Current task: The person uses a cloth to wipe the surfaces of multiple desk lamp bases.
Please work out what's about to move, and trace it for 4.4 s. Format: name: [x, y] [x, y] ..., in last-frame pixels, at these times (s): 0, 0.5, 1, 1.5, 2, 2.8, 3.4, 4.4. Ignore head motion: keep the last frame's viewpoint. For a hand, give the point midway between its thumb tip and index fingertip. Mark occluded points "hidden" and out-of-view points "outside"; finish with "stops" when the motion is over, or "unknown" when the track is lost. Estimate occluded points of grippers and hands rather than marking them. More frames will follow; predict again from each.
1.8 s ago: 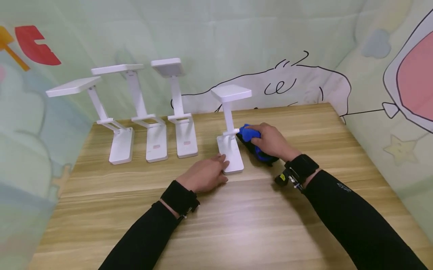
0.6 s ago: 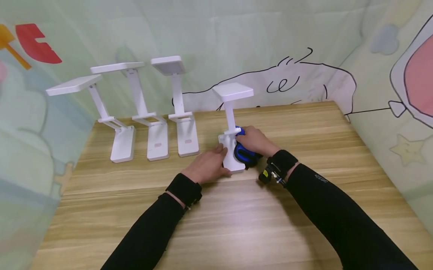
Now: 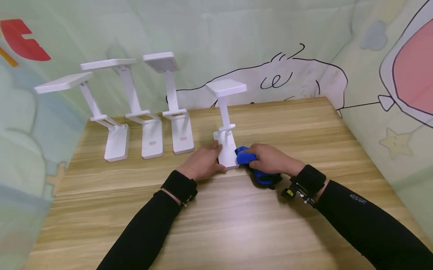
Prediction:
blue cloth with black trim: [256, 167] [239, 146] [247, 164] [234, 150] [237, 156] [241, 161] [240, 164] [240, 168]
right hand: [249, 157] [237, 146] [244, 161] [236, 153] [239, 157] [241, 162] [241, 164] [241, 168]

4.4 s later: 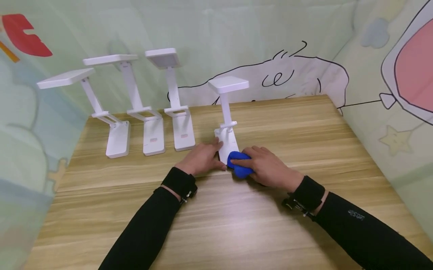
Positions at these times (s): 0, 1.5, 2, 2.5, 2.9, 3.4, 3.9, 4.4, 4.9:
blue cloth with black trim: [242, 166] [246, 147] [247, 168] [242, 149] [233, 173] [223, 178] [254, 163] [239, 153] [241, 159]
right hand: [243, 165] [242, 135] [248, 161] [241, 151] [234, 173] [225, 178] [255, 163] [240, 156] [242, 159]

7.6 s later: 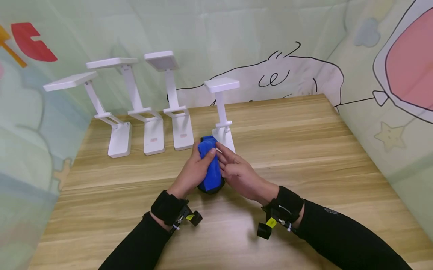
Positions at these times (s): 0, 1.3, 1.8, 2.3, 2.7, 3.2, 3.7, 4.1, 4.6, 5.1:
blue cloth with black trim: [210, 165] [218, 147] [216, 147] [221, 147] [213, 147] [209, 134] [210, 139] [212, 149] [217, 174] [215, 153]
left hand: [215, 143] [224, 145] [221, 145] [227, 142] [218, 147] [221, 126] [220, 130] [218, 137] [223, 158] [220, 140]
right hand: [222, 158] [233, 157] [233, 156] [232, 156] [233, 156] [235, 157] [235, 157] [235, 156] [237, 155] [241, 156]

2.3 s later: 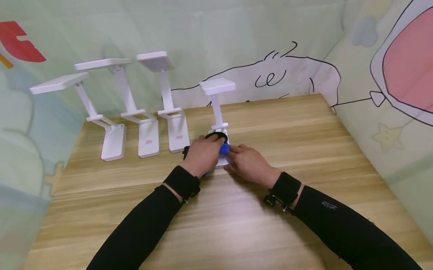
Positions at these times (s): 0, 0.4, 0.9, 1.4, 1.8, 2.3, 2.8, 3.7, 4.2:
blue cloth with black trim: [218, 149] [209, 149] [206, 136] [206, 140] [208, 151] [213, 177] [212, 155] [221, 158] [217, 173]
left hand: [223, 144] [214, 149] [217, 128] [216, 131] [215, 138] [219, 160] [217, 142] [228, 153] [223, 172]
right hand: [229, 158] [230, 158] [232, 159] [232, 158] [232, 158] [233, 157] [237, 158] stops

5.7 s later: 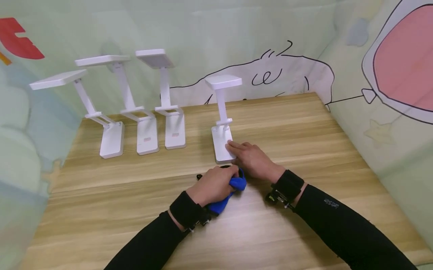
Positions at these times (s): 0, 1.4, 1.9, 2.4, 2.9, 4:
blue cloth with black trim: [227, 191] [214, 184] [212, 184] [213, 172] [212, 170] [237, 152]
white folding desk lamp: [224, 120] [214, 105] [210, 101] stops
left hand: [240, 182] [226, 178] [224, 170] [204, 152] [203, 152] [203, 163]
right hand: [235, 154] [223, 138] [220, 133] [227, 145] [226, 157] [239, 163]

